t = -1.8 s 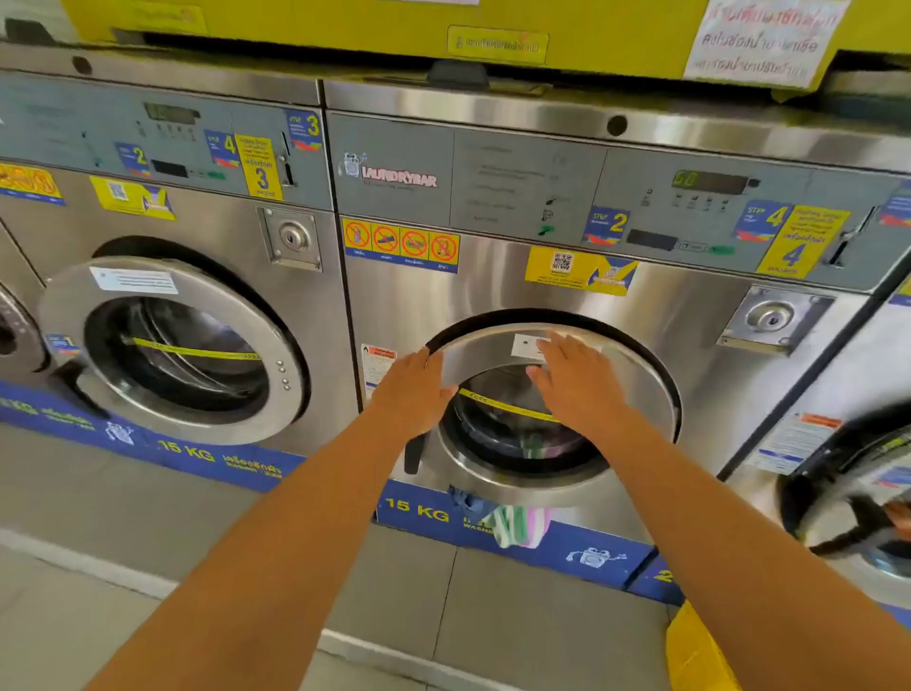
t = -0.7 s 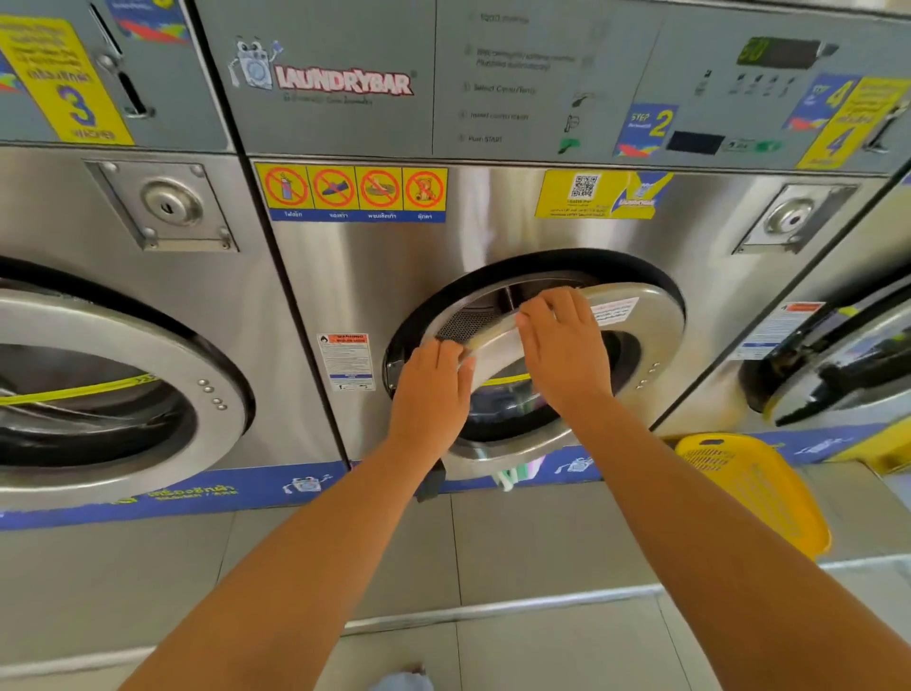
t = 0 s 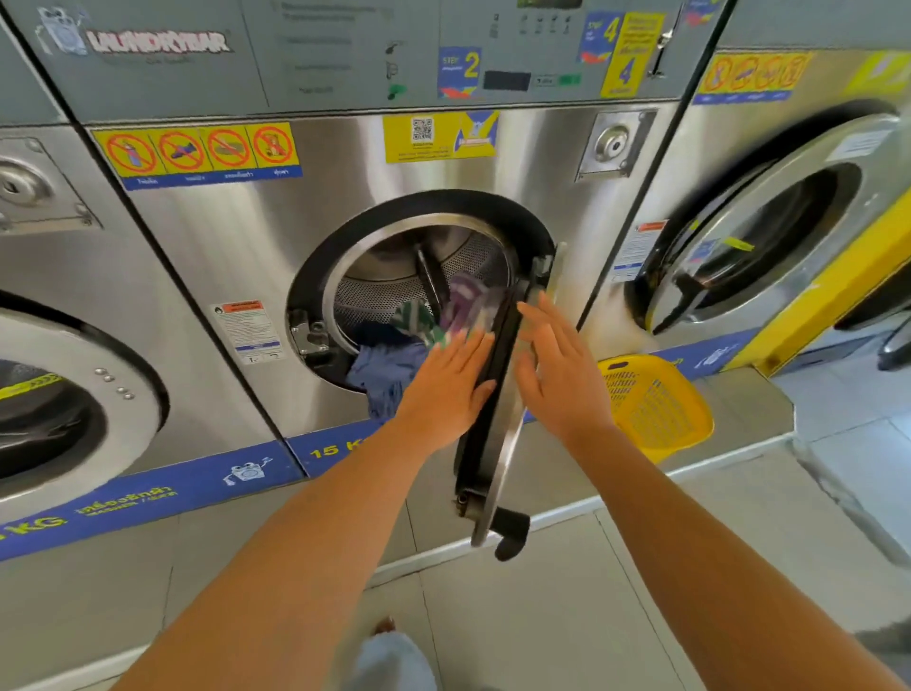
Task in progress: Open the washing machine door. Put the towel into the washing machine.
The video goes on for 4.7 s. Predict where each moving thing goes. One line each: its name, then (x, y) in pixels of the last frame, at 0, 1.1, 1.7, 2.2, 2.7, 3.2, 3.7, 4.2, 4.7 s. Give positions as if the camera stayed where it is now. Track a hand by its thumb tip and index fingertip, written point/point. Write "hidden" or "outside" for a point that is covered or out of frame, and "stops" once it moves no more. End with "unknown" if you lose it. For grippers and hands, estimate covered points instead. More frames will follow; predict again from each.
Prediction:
round steel washing machine door: (510, 399) (642, 376) (656, 374) (558, 356) stops
dark blue cloth: (387, 368) (387, 368) (387, 368) (387, 368) (387, 368) (385, 374) (387, 345) (369, 315) (382, 320)
green and white striped towel: (424, 326) (424, 326) (424, 326) (424, 326) (424, 326) (424, 326) (424, 326) (424, 326) (429, 345)
left hand: (494, 380)/(484, 334) (653, 370)/(670, 327) (570, 357)/(575, 318) (415, 377)/(402, 353) (427, 362)/(411, 332) (409, 373)/(398, 359) (371, 303)/(361, 294) (420, 330)/(400, 307) (429, 361)/(429, 348)
right hand: (525, 348)/(524, 325) (713, 355)/(754, 319) (618, 320)/(655, 293) (462, 375)/(471, 358) (440, 367)/(441, 338) (438, 360)/(438, 344) (440, 359)/(442, 346) (440, 361)/(441, 343) (441, 368)/(447, 332)

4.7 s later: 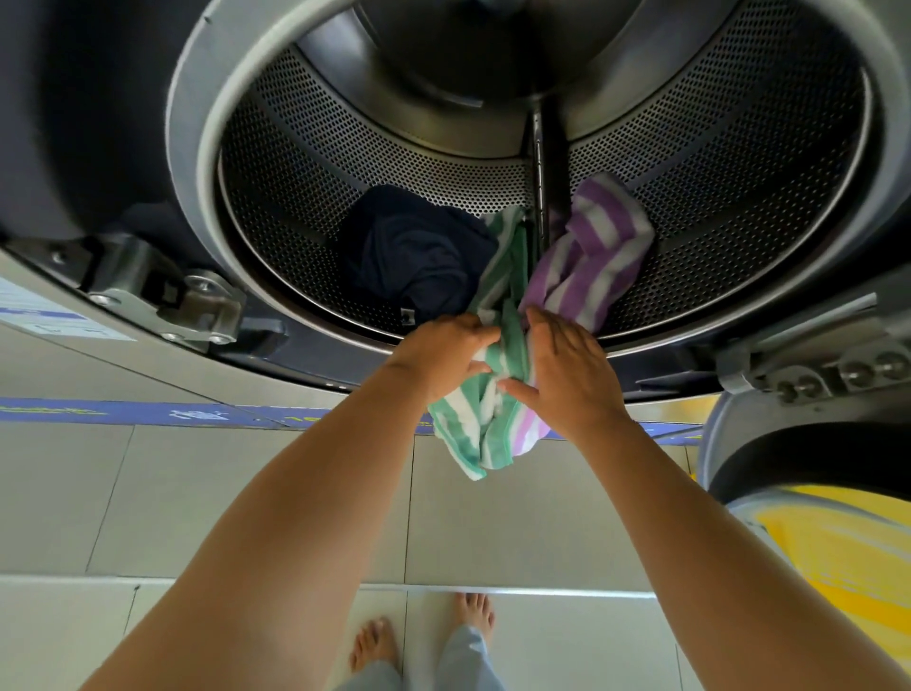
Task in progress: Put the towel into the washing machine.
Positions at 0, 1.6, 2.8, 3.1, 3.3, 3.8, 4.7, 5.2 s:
dark blue cloth: (413, 256) (413, 254) (376, 228) (367, 222) (390, 233) stops
green and white striped towel: (487, 356) (483, 267) (478, 239) (467, 239) (492, 243) stops
purple and white striped towel: (587, 271) (599, 243) (599, 243) (599, 243) (600, 242) (595, 251) (606, 220) (622, 260)
left hand: (483, 366)/(492, 335) (423, 268)/(418, 227) unknown
right hand: (503, 387)/(538, 314) (463, 317)/(452, 268) (463, 287)/(459, 245) (457, 282)/(452, 225) (496, 307)/(514, 213) (599, 264)/(617, 217) (567, 276)/(579, 229) (628, 491)/(665, 390)

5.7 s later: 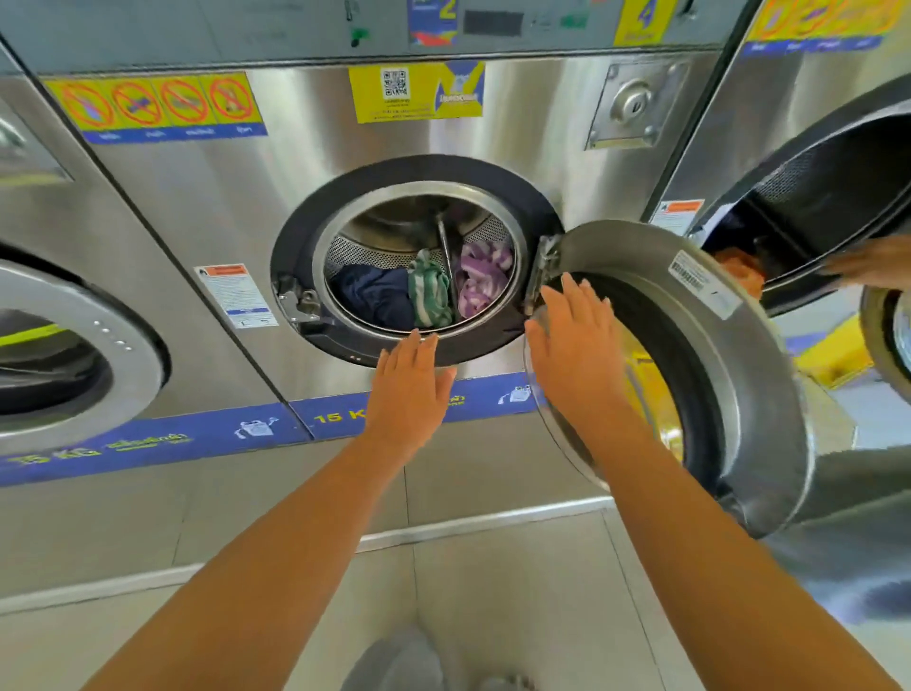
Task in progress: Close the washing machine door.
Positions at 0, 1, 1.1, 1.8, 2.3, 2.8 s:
round steel washing machine door: (669, 382) (619, 419) (588, 426) (461, 323) (422, 270) (419, 258)
left hand: (447, 369)/(428, 338) (641, 460)/(592, 401) (635, 468)/(586, 402) (364, 362)/(342, 302) (340, 283)/(301, 244) (346, 268)/(301, 226)
right hand: (533, 321)/(549, 294) (657, 345)/(673, 296) (625, 344)/(633, 298) (417, 297)/(421, 234) (378, 249)/(384, 183) (370, 242)/(379, 173)

